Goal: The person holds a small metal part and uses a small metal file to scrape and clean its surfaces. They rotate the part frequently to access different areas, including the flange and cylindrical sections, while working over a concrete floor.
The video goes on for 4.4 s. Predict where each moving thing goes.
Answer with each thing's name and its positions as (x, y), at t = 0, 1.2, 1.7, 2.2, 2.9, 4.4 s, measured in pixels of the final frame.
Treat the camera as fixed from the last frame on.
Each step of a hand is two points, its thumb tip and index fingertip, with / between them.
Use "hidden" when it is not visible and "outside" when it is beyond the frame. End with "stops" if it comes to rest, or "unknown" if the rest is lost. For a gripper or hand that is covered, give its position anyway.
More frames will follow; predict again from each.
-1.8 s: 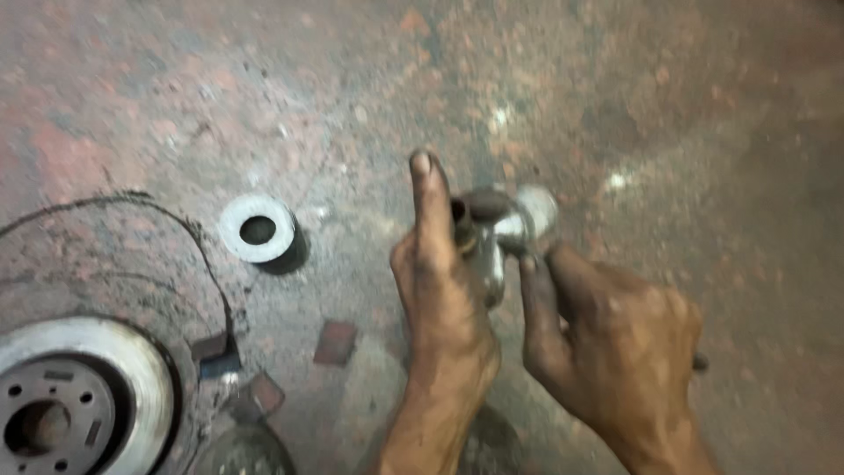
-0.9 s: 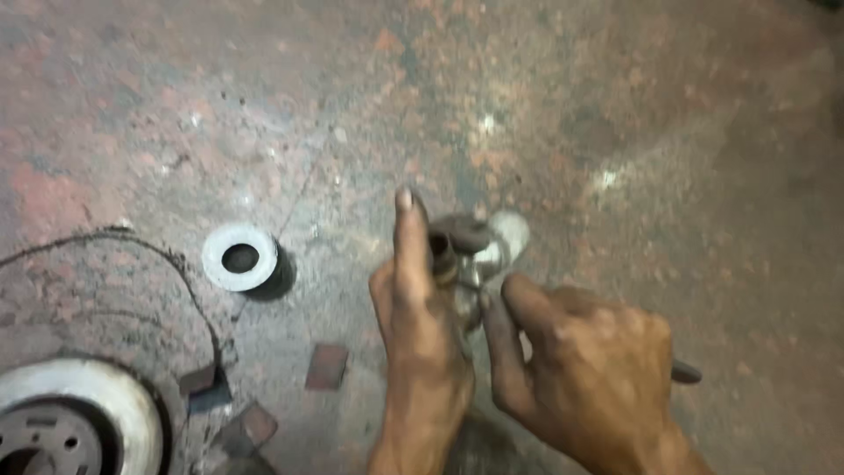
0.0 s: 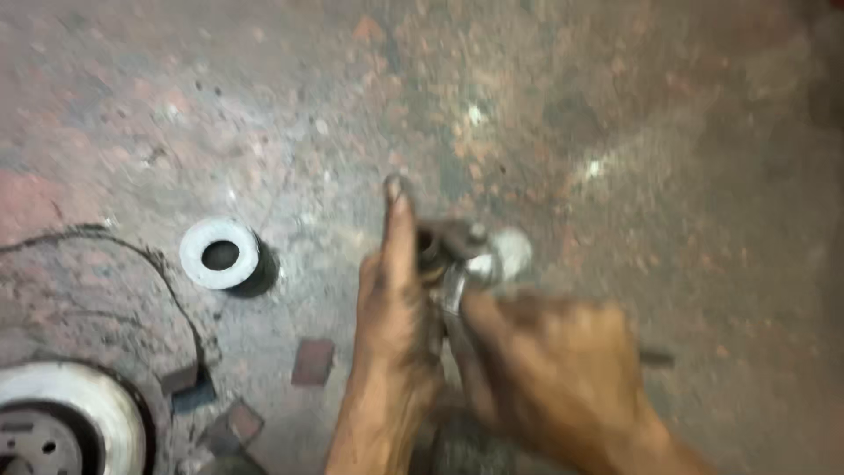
metal thermostat housing: (459, 270) (506, 246) (487, 267) (482, 274) (481, 274) (490, 300)
small metal file: (547, 319) (553, 258) (518, 278) (520, 324) (495, 288) (523, 279)
left hand: (385, 201)/(455, 246) (553, 354)/(503, 215) (526, 367)/(489, 205) (520, 373)/(493, 202) (517, 380)/(487, 193) (541, 409)/(519, 217)
right hand: (466, 327)/(492, 330) (571, 263)/(552, 251) (525, 298)/(515, 267) (530, 327)/(514, 318) (530, 309)/(519, 288) (535, 318)/(536, 277)

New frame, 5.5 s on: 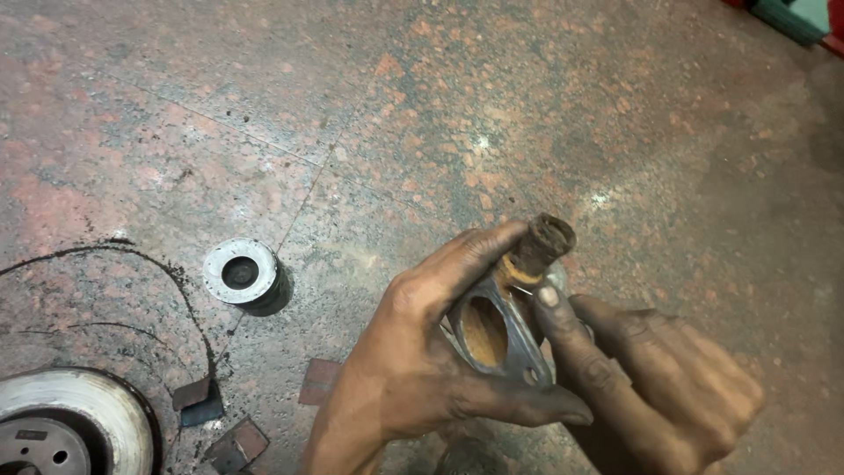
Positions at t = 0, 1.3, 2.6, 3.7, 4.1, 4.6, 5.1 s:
metal thermostat housing: (510, 313) (470, 86) hidden hidden hidden hidden hidden
small metal file: (541, 298) (500, 73) hidden outside outside outside hidden
left hand: (564, 418)/(545, 237) (522, 197)/outside unknown
right hand: (549, 325)/(548, 291) (512, 87)/(524, 65) unknown

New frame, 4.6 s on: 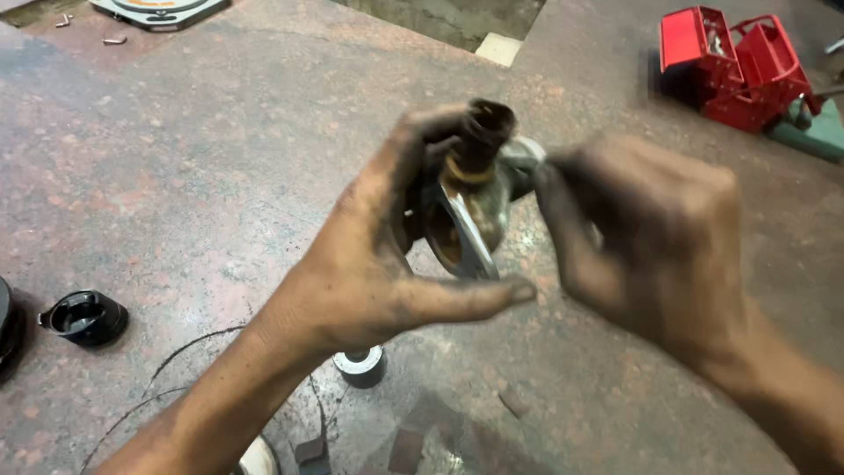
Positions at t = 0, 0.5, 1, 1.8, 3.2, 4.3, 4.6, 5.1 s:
metal thermostat housing: (475, 198) (483, 226) (492, 244) (478, 229) (494, 239) (471, 245) (460, 251) (456, 251)
small metal file: (530, 164) (513, 217) (533, 230) (515, 215) (534, 205) (485, 220) (484, 213) (491, 243)
left hand: (513, 307)/(491, 127) (528, 343)/(504, 144) (523, 349)/(513, 171) (505, 332)/(496, 162) (546, 336)/(509, 181) (532, 303)/(476, 221) (518, 282)/(479, 239) (516, 296)/(478, 238)
right hand: (545, 181)/(552, 188) (532, 240)/(528, 217) (535, 248)/(555, 242) (540, 231)/(564, 239) (552, 229)/(579, 231) (524, 259)/(512, 223) (522, 242)/(508, 214) (508, 260)/(490, 237)

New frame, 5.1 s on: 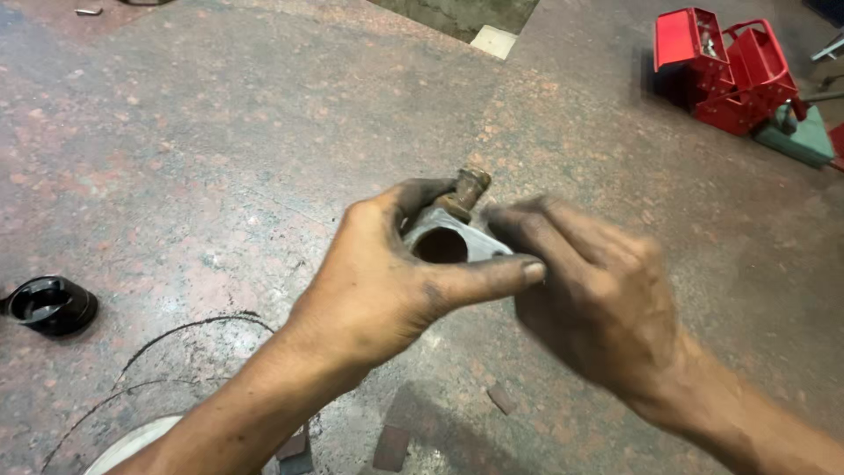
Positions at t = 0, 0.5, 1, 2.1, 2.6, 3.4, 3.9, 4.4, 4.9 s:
metal thermostat housing: (454, 231) (458, 237) (485, 257) (479, 239) (466, 241) (471, 236) (460, 237) (466, 234) (469, 245)
small metal file: (491, 224) (497, 222) (504, 219) (499, 201) (486, 220) (490, 212) (477, 201) (476, 191) (487, 183)
left hand: (521, 281)/(476, 219) (536, 283)/(471, 199) (469, 204)/(489, 206) (475, 190)/(481, 200) (462, 190)/(475, 189) (461, 191)/(463, 188) (434, 179)/(447, 235) (433, 158)/(457, 235) (460, 197)/(463, 187)
right hand: (508, 243)/(490, 218) (529, 180)/(529, 176) (517, 234)/(520, 227) (509, 220)/(525, 252) (503, 243)/(524, 264) (499, 232)/(530, 246) (498, 224)/(519, 237) (503, 223)/(524, 234) (504, 206)/(531, 228)

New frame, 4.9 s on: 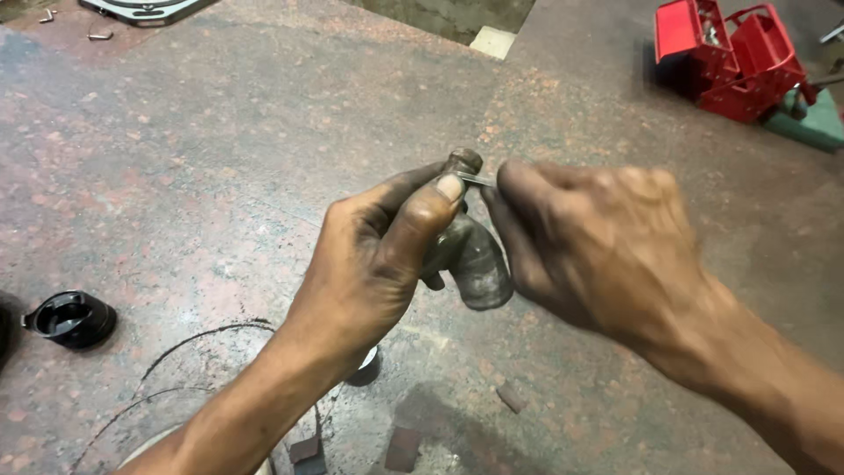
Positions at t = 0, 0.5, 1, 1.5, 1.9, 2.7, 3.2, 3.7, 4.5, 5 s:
metal thermostat housing: (463, 241) (476, 248) (480, 248) (450, 252) (435, 218) (443, 174) (436, 181) (440, 182) (421, 172) (411, 153)
small metal file: (481, 181) (493, 180) (491, 169) (475, 222) (537, 188) (426, 243) (453, 195) (463, 184) (465, 220) (453, 194)
left hand: (448, 196)/(459, 186) (470, 194)/(475, 198) (462, 187)/(471, 239) (376, 160)/(465, 194) (354, 171)/(441, 187) (322, 131)/(434, 126) (365, 169)/(408, 161) (377, 172)/(418, 162) (352, 159)/(392, 147) (326, 129)/(376, 128)
right hand: (498, 203)/(527, 223) (503, 207)/(533, 224) (517, 201)/(529, 211) (519, 251)/(509, 243) (553, 233)/(541, 258) (449, 273)/(446, 296) (474, 207)/(485, 241) (480, 205)/(497, 242) (463, 221)/(480, 257) (480, 222)/(460, 188)

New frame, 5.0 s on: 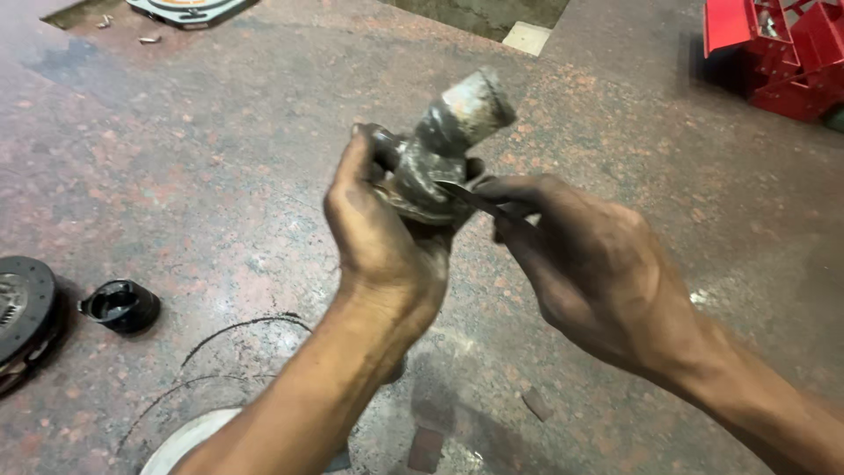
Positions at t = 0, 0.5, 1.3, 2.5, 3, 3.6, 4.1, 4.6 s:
metal thermostat housing: (435, 158) (426, 172) outside (453, 137) (450, 154) (431, 131) (449, 129) (463, 139)
small metal file: (477, 202) (459, 186) outside (475, 168) (465, 162) (452, 168) (455, 160) (467, 165)
left hand: (351, 135)/(401, 133) (342, 154)/(395, 148) outside (374, 89)/(420, 85) (383, 119)/(425, 119) (357, 90)/(407, 86) (378, 95)/(424, 94) (402, 92)/(450, 109)
right hand: (505, 231)/(485, 196) (487, 201)/(437, 168) (556, 8)/outside (508, 207)/(459, 155) (502, 205)/(460, 164) (479, 215)/(445, 160) (484, 218)/(452, 168) (513, 218)/(467, 173)

